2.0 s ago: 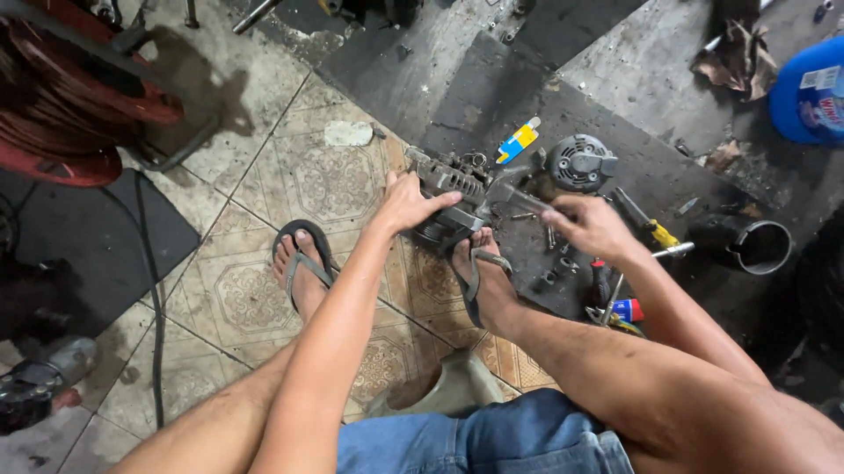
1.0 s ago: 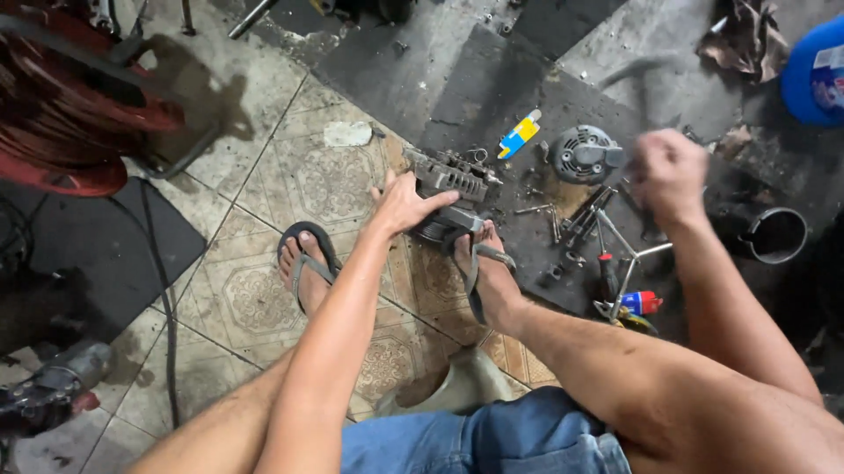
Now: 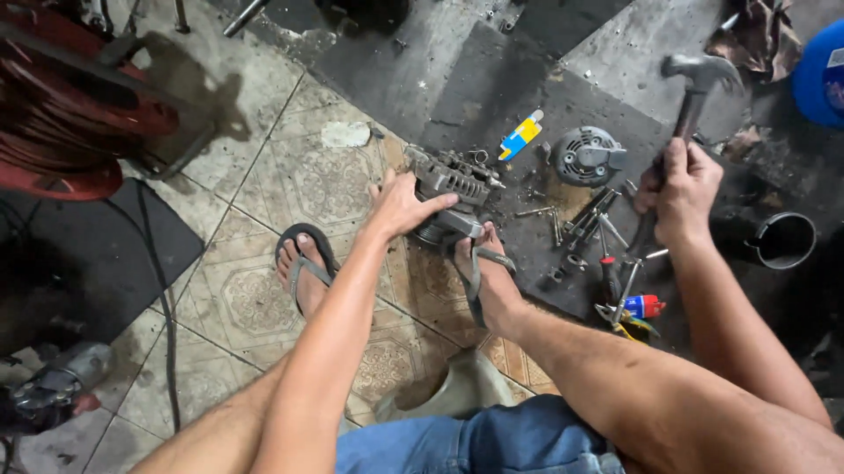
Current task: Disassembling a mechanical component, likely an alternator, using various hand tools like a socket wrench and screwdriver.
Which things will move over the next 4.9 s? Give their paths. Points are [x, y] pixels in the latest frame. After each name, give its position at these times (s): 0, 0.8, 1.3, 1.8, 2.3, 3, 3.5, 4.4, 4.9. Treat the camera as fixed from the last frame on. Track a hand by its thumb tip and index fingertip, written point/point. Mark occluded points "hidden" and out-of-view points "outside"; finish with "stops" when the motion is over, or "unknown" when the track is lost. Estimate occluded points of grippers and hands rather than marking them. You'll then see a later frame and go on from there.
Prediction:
claw hammer: [687, 121] [534, 216] [588, 316] [590, 320] stops
slotted alternator stator housing: [458, 180] [468, 174] [448, 170] [441, 173] [443, 166] [455, 171] stops
alternator front housing with rotor: [448, 225] [452, 223] [451, 224] [460, 213] [470, 264] [463, 266] [471, 252] [496, 227] [490, 231]
yellow-handled screwdriver: [664, 221] [664, 221] [664, 221] [664, 221] [664, 221] [664, 221] [664, 221] [674, 196] [570, 264]
small white bearing ring: hidden hidden hidden hidden [453, 240] [439, 251] [456, 246] [496, 227] [490, 231]
left hand: [455, 198]/[425, 195] [468, 178]/[432, 178] [474, 182]/[419, 168] [464, 185]/[419, 200] [462, 177]/[413, 188] [417, 274]/[408, 255] [482, 271]/[442, 248] [496, 248]/[487, 214] [491, 247]/[486, 219]
right hand: [653, 153]/[644, 169] [549, 240]/[564, 247] [496, 258]/[475, 235] [442, 234]/[455, 232] [470, 291]/[484, 298] [488, 306]/[491, 281] [491, 266]/[502, 275] [666, 209]/[677, 194] [567, 274]/[562, 252]

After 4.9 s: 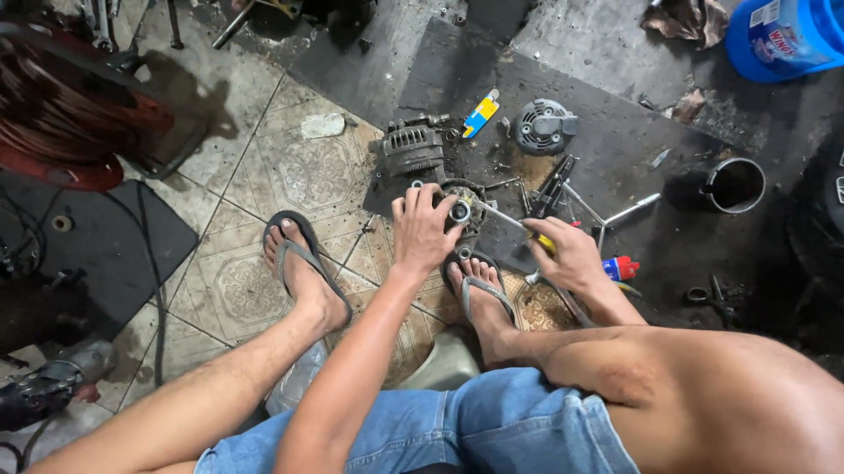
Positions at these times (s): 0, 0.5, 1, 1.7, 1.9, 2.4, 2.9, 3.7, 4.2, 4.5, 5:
yellow-handled screwdriver: [530, 232] [525, 232] [527, 229] [525, 225] [526, 225] [526, 223] [526, 220] [530, 214] [527, 211] stops
right hand: [532, 246]/[526, 225] [522, 241]/[520, 227] [523, 238]/[520, 224] [521, 231]/[517, 218] [525, 233]/[521, 221] [524, 230]/[519, 218] [524, 228]/[520, 215] [528, 221]/[524, 208] [524, 217]/[521, 206] [520, 216]/[520, 205] [530, 215]/[528, 202]

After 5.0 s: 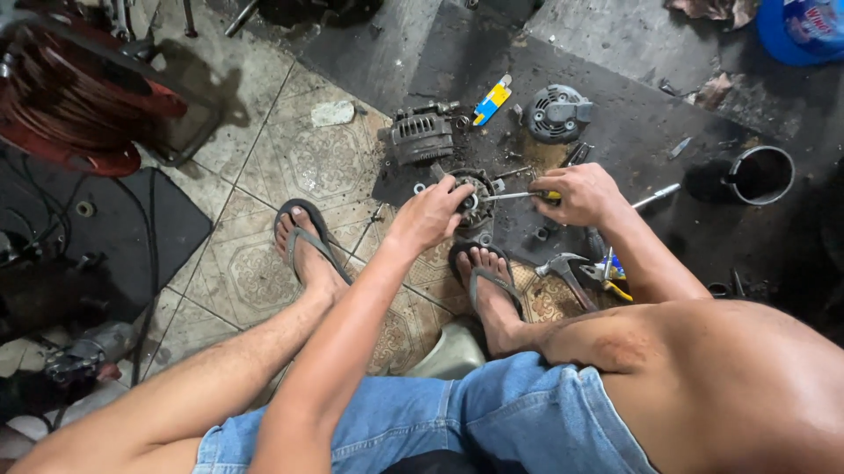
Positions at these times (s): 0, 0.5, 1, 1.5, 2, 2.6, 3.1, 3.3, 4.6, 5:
yellow-handled screwdriver: [537, 194] [531, 195] [527, 197] [528, 193] [513, 206] [512, 247] [512, 238] [510, 237] [513, 233] [516, 231]
left hand: [456, 218]/[468, 190] [452, 219]/[464, 189] [451, 217]/[464, 192] [458, 217]/[458, 190] [451, 213]/[447, 189] [449, 208]/[467, 180] [448, 214]/[462, 184] [448, 214]/[462, 184] [449, 212]/[459, 183] [460, 213]/[454, 186]
right hand: [538, 203]/[537, 190] [529, 203]/[525, 190] [527, 206]/[528, 196] [521, 202]/[531, 197] [507, 212]/[522, 207] [513, 262]/[507, 240] [510, 249]/[504, 228] [507, 249]/[503, 229] [509, 243]/[504, 225] [512, 241]/[506, 224]

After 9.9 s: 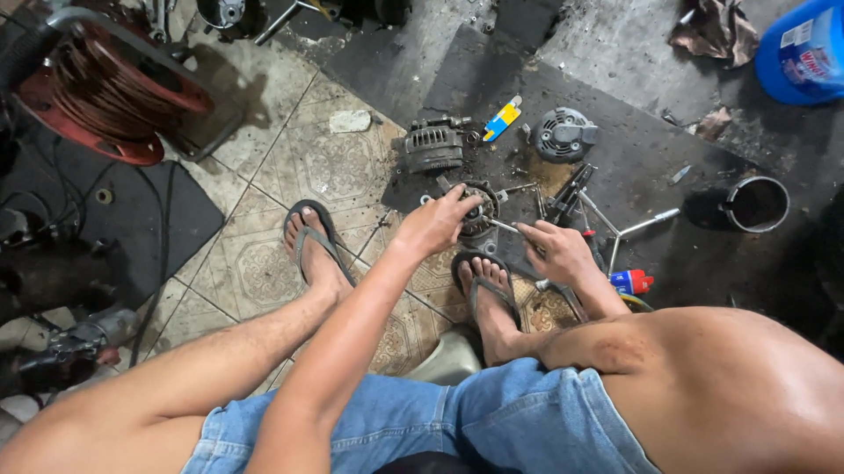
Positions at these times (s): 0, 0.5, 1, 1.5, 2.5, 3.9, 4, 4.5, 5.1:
yellow-handled screwdriver: [527, 236] [526, 235] [526, 235] [526, 234] [524, 232] [527, 232] [534, 236] [544, 246] [554, 253]
small white bearing ring: [472, 211] [472, 211] [470, 212] [473, 209] [471, 209] [470, 208] [465, 201] [504, 138] [552, 166]
left hand: [456, 226]/[476, 200] [461, 226]/[465, 202] [459, 226]/[474, 199] [466, 224]/[463, 201] [466, 224]/[459, 200] [476, 220]/[457, 201] [471, 212]/[455, 189] [512, 145]/[489, 148] [441, 134]/[424, 151]
right hand: [527, 247]/[519, 232] [521, 240]/[513, 227] [526, 243]/[517, 228] [518, 237]/[511, 224] [520, 236]/[511, 224] [523, 235]/[515, 222] [531, 244]/[525, 229] [552, 230]/[556, 206] [601, 270]/[604, 247]

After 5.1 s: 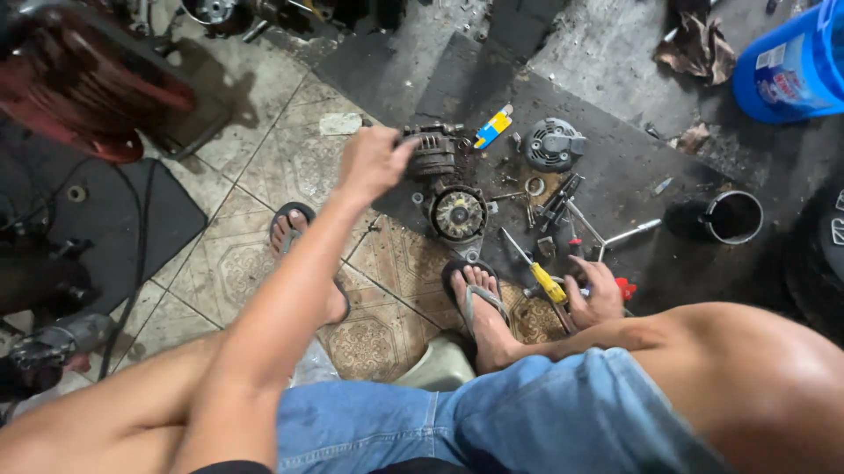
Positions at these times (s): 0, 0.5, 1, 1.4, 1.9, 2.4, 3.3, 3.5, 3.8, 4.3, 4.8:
black bearing puller: [559, 203] [529, 203] [544, 218] [604, 211] [321, 344] [321, 291] [344, 285] [350, 284] [355, 287] [349, 295] [363, 285]
left hand: [415, 144]/[398, 160] [389, 195]/[390, 180] [370, 204]/[375, 199] [414, 211]/[420, 212] [477, 186]/[461, 182] [454, 219]/[444, 177] [456, 227]/[454, 187] [459, 227]/[459, 194] [462, 228]/[463, 199] [456, 236]/[461, 204] [458, 229]/[463, 209]
right hand: [566, 278]/[569, 257] [555, 189]/[542, 175] [600, 218]/[580, 189] [669, 192]/[671, 161] [491, 265]/[486, 225] [440, 212]/[448, 194] [447, 222]/[458, 207] [452, 219]/[463, 209] [454, 223]/[469, 210] [453, 239]/[470, 220] [438, 228]/[458, 213]

